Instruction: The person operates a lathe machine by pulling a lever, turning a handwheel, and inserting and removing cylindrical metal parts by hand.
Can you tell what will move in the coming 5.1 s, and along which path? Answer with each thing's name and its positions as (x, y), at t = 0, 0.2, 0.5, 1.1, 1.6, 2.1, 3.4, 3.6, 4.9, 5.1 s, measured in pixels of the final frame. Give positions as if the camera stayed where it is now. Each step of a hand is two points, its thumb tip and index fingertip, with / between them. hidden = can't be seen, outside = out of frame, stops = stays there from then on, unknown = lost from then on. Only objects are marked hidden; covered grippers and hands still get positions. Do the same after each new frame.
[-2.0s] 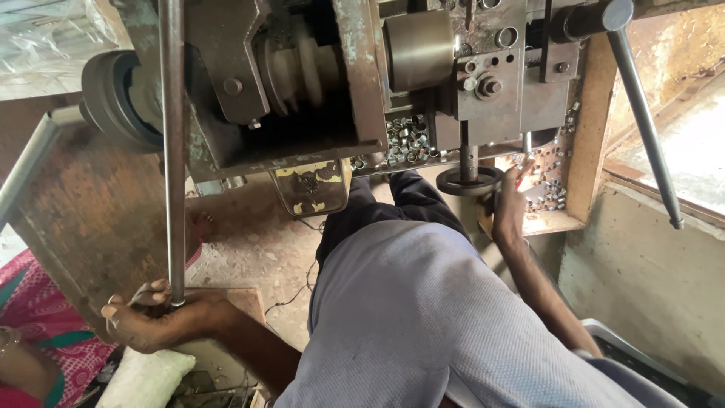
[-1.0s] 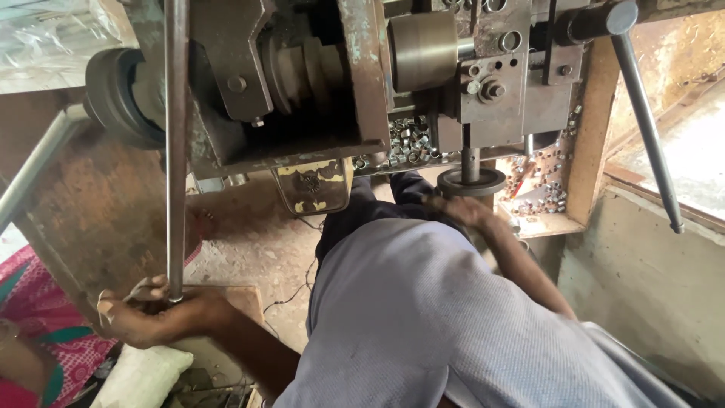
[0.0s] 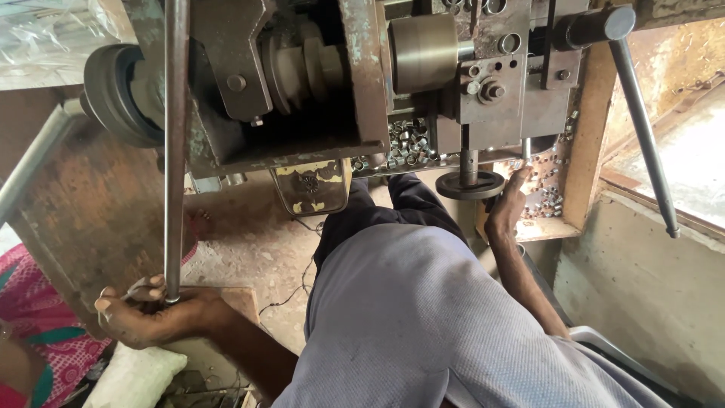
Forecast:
left hand: (144, 285)/(108, 304) (145, 285)/(107, 304) (145, 289)/(110, 301) (169, 282)/(137, 301) (149, 281)/(108, 305) (150, 282)/(111, 304) (164, 285)/(126, 305) (160, 283)/(123, 305) (150, 282)/(108, 305) (152, 281)/(108, 307)
right hand: (530, 173)/(489, 191) (528, 170)/(489, 188) (467, 186)/(458, 211) (449, 186)/(446, 186) (482, 192)/(477, 190) (528, 175)/(487, 184) (443, 197)/(442, 204) (452, 185)/(447, 188) (527, 173)/(497, 198) (455, 190)/(456, 213)

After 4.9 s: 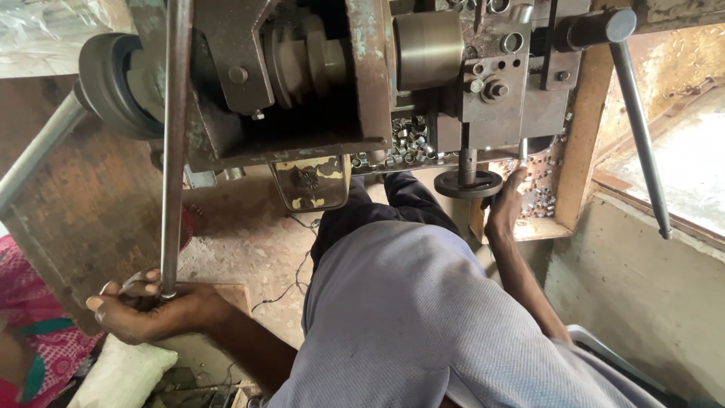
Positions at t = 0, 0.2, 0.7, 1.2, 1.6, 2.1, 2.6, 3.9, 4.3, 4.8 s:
right hand: (525, 173)/(494, 198) (453, 189)/(453, 212) (436, 203)/(436, 208) (477, 203)/(470, 202) (493, 190)/(472, 200) (525, 173)/(484, 186) (469, 190)/(462, 195) (522, 177)/(483, 185) (526, 175)/(486, 190) (453, 197)/(447, 192)

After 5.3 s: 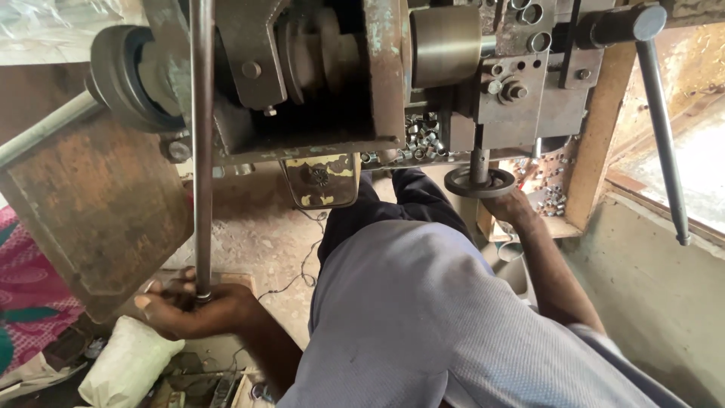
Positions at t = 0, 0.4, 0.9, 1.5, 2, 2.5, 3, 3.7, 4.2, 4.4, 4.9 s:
left hand: (180, 277)/(143, 300) (163, 276)/(125, 300) (162, 275)/(121, 298) (163, 276)/(122, 298) (166, 272)/(128, 294) (163, 275)/(120, 302) (159, 274)/(120, 299) (159, 276)/(115, 301) (161, 273)/(119, 298) stops
right hand: (467, 189)/(460, 183) (491, 204)/(483, 204) (533, 176)/(494, 190) (534, 176)/(494, 191) (497, 205)/(488, 211) (459, 192)/(455, 191) (465, 202)/(459, 204) (540, 171)/(499, 188) (463, 191)/(456, 186) (491, 205)/(479, 207) (484, 198)/(474, 191)

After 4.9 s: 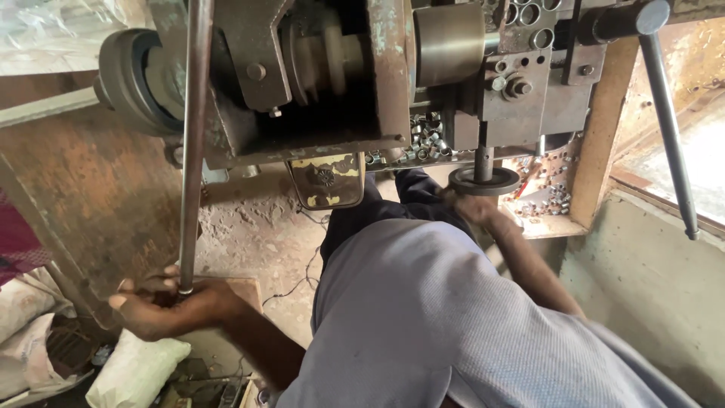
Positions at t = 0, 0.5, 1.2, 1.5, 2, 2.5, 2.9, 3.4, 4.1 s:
right hand: (483, 196)/(472, 189) (477, 196)/(467, 208) (541, 171)/(499, 182) (463, 187)/(455, 203) (453, 194)/(452, 203) (490, 202)/(478, 196) (497, 192)/(477, 207) (535, 172)/(496, 185) (497, 195)/(485, 199)

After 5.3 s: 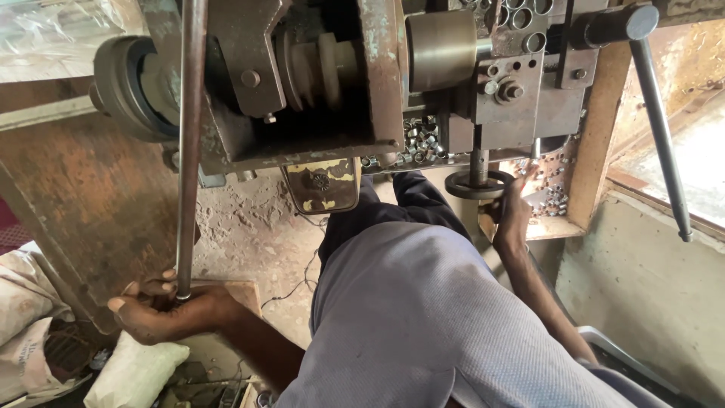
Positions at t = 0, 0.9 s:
right hand: (519, 183)/(489, 194) (452, 189)/(451, 199)

